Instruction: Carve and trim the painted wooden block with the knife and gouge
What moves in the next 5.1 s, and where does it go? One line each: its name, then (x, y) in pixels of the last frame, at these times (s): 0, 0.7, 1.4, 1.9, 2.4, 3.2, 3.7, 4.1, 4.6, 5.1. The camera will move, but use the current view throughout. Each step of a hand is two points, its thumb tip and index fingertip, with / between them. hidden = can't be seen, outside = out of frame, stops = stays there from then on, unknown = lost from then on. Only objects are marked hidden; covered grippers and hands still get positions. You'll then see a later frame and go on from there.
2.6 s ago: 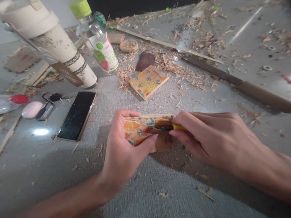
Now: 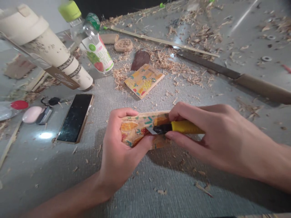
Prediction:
left hand: (152, 134)/(136, 116) (150, 136)/(137, 117) (153, 135)/(134, 111) (157, 137)/(138, 124) (156, 136)/(138, 121) (156, 142)/(140, 120) (157, 140)/(139, 121) (157, 135)/(139, 118) (157, 137)/(139, 122) (156, 136)/(139, 123)
right hand: (170, 131)/(176, 128) (169, 133)/(176, 128) (170, 133)/(177, 129) (175, 131)/(188, 134) (172, 128)/(184, 136) (164, 126)/(176, 135) (169, 128)/(179, 134) (166, 129)/(178, 136) (171, 128)/(179, 131) (171, 131)/(183, 138)

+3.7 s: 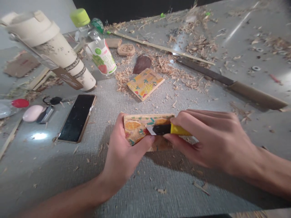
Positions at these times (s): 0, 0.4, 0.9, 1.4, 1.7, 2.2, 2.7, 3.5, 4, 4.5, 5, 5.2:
fruit-painted wooden block: (149, 133) (148, 132) (149, 133) (150, 134) (150, 134) (152, 134) (150, 135) (148, 135) (149, 134) (148, 134) (148, 133) (152, 138)
yellow and black utility knife: (174, 129) (172, 128) (176, 128) (176, 132) (176, 131) (177, 132) (174, 131) (176, 126) (174, 131) (172, 129) (172, 128) (177, 122)
left hand: (159, 140)/(141, 122) (159, 135)/(141, 119) (159, 137)/(141, 123) (158, 136)/(141, 123) (158, 138)/(141, 124) (157, 139)/(141, 125) (156, 137)/(142, 123) (159, 137)/(142, 121) (158, 137)/(142, 121) (154, 134)/(142, 120) (159, 131)/(141, 119) (162, 136)/(143, 120)
right hand: (169, 128)/(179, 135) (167, 129)/(178, 136) (172, 128)/(179, 132) (172, 131)/(183, 138) (172, 132)/(182, 138) (175, 133)/(187, 139) (169, 130)/(177, 138) (167, 127)/(178, 131) (169, 131)/(179, 137) (167, 128)/(175, 134) (165, 128)/(178, 136) (170, 122)/(181, 131)

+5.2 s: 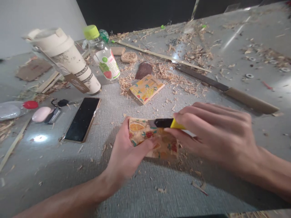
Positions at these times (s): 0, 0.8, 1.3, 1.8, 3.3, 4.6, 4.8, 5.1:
fruit-painted wooden block: (153, 138) (151, 135) (150, 135) (151, 135) (151, 131) (148, 127) stops
yellow and black utility knife: (176, 124) (175, 131) (172, 130) (182, 120) (168, 125) (173, 127) (173, 129) (172, 130)
left hand: (162, 136)/(145, 122) (160, 136)/(144, 123) (159, 130)/(143, 122) (156, 131)/(141, 121) (154, 130)/(140, 124) (150, 128)/(133, 111) (150, 130)/(133, 112) (156, 138)/(135, 116)
right hand: (169, 124)/(179, 132) (171, 129)/(181, 136) (167, 130)/(179, 138) (174, 124)/(181, 131) (169, 125)/(178, 137) (175, 130)/(158, 122) (176, 129)/(158, 123) (177, 130)/(157, 120)

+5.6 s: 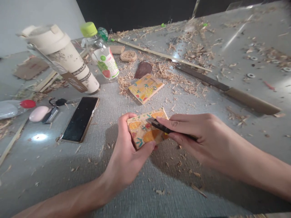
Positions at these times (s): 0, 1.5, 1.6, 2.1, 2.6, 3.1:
fruit-painted wooden block: (148, 128) (159, 146) (159, 145) (152, 146) (140, 125) (149, 123)
yellow and black utility knife: (170, 131) (179, 122) (183, 119) (171, 115) (165, 110) (171, 112)
left hand: (158, 138)/(136, 119) (158, 154)/(148, 109) (157, 154)/(148, 113) (147, 140)/(136, 105) (141, 115)/(139, 109) (153, 119)/(144, 99)
right hand: (171, 130)/(154, 131) (162, 125)/(178, 134) (162, 123)/(178, 132) (145, 121)/(167, 127) (147, 112)/(158, 122) (160, 117)/(171, 123)

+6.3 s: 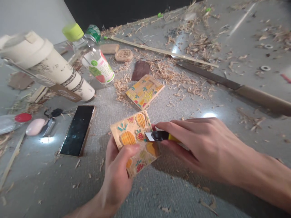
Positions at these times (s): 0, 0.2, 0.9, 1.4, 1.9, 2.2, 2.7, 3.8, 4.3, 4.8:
yellow and black utility knife: (170, 137) (171, 139) (167, 141) (164, 140) (162, 139) (161, 139) (163, 138) (164, 137) (162, 138) (173, 140)
right hand: (165, 139)/(159, 131) (165, 139)/(158, 131) (163, 143)/(158, 138) (164, 142)/(159, 135) (166, 142)/(160, 135) (167, 142)/(161, 137) (164, 139)/(162, 138) (163, 138)/(163, 140) (164, 140)/(163, 141) (167, 139)/(166, 142)

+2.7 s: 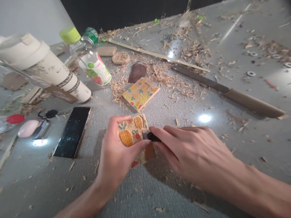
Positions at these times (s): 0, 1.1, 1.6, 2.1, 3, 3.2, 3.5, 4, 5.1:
fruit-painted wooden block: (136, 139) (137, 140) (137, 140) (137, 141) (136, 140) (136, 140) (136, 139) (137, 140) (128, 131)
yellow and black utility knife: (157, 139) (159, 138) (157, 139) (167, 141) (175, 128) (169, 136) (163, 139) (163, 138) (164, 131)
left hand: (151, 137)/(128, 120) (148, 137)/(131, 119) (148, 136)/(129, 121) (149, 138)/(131, 121) (147, 136)/(130, 120) (145, 135)/(130, 120) (143, 135)/(130, 119) (143, 136)/(130, 120) (131, 135)/(117, 118)
right hand: (158, 140)/(157, 139) (157, 139)/(157, 141) (158, 141)/(158, 142) (161, 140)/(161, 143) (167, 129)/(160, 125) (162, 136)/(161, 138) (160, 141)/(161, 145) (160, 140)/(161, 144) (157, 134)/(162, 144)

